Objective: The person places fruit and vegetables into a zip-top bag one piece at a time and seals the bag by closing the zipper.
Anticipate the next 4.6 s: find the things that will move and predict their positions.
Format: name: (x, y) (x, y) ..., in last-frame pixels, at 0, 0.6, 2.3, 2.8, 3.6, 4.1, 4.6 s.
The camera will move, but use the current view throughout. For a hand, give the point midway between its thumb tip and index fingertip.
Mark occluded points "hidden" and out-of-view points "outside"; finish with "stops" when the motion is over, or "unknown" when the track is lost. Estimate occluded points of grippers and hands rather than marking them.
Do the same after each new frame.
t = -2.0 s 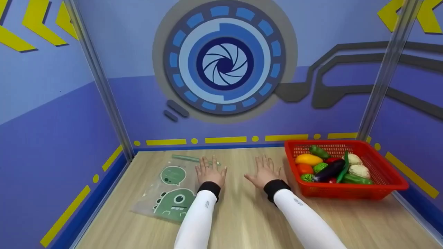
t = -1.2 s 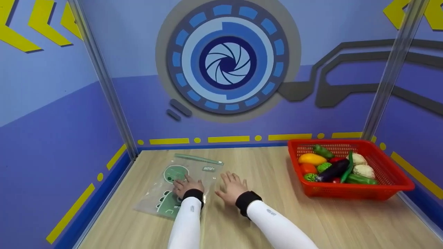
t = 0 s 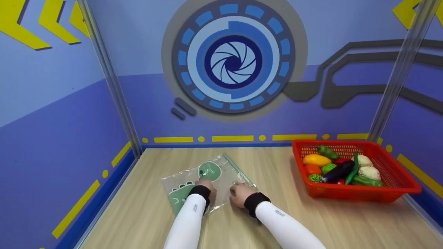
clear zip-top bag with green monster print: (206, 184) (196, 199) (194, 205) (197, 203) (205, 202) (201, 201) (200, 200)
left hand: (215, 193) (220, 195) (235, 192) (233, 186) (225, 176) (225, 175) (223, 173)
right hand: (234, 195) (228, 219) (238, 193) (236, 193) (243, 193) (272, 180) (310, 188)

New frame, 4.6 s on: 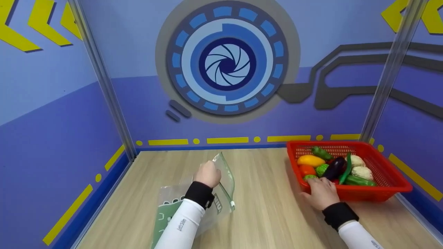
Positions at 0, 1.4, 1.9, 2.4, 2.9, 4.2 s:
clear zip-top bag with green monster print: (195, 203) (203, 200) (204, 199) (203, 199) (202, 200) (200, 201)
red plastic basket: (345, 171) (290, 184) (278, 191) stops
left hand: (218, 175) (224, 171) (228, 171) (228, 171) (227, 167) (226, 165)
right hand: (304, 189) (252, 215) (235, 223) (230, 222) (247, 203) (263, 169)

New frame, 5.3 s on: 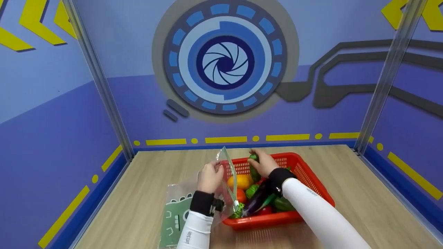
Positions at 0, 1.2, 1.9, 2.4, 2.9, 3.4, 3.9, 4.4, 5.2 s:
small green pepper: (254, 167) (235, 169) (227, 172) hidden hidden hidden hidden hidden hidden
right hand: (251, 158) (238, 153) (226, 174) (223, 174) (224, 173) (224, 165) (240, 161) (258, 166) (258, 187)

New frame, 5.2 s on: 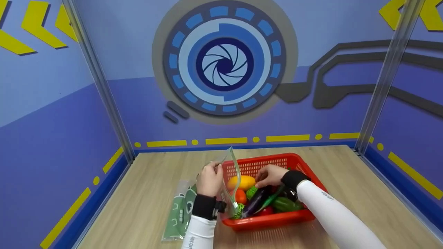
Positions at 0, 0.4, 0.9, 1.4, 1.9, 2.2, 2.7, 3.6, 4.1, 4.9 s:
purple eggplant: (258, 200) (257, 203) (253, 197) (251, 179) (254, 159) (255, 148) (235, 165) (224, 174) hidden hidden
right hand: (258, 187) (258, 193) (258, 189) (255, 168) (256, 149) (260, 136) (237, 155) (222, 180) (237, 166) (245, 179)

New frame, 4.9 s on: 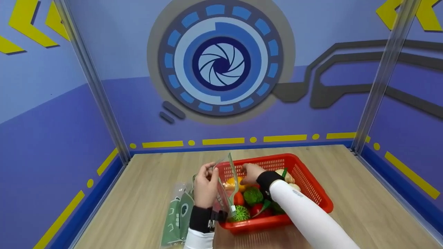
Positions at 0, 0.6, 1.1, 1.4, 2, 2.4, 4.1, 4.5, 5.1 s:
yellow mango: (237, 183) (236, 183) (235, 182) (236, 179) (246, 161) (246, 156) (193, 199) (192, 200) hidden
right hand: (243, 181) (244, 189) (244, 190) (242, 182) (245, 161) (244, 155) (209, 183) unknown

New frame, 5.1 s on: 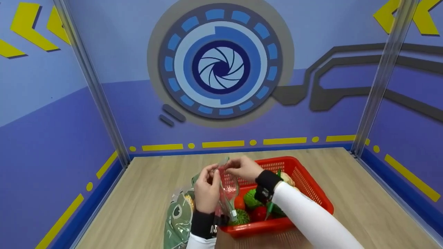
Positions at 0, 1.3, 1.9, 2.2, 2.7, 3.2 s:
round green cabbage: (253, 199) (252, 200) (250, 198) (248, 195) (250, 187) (249, 172)
right hand: (228, 173) (245, 198) (247, 202) (250, 201) (248, 194) (245, 174)

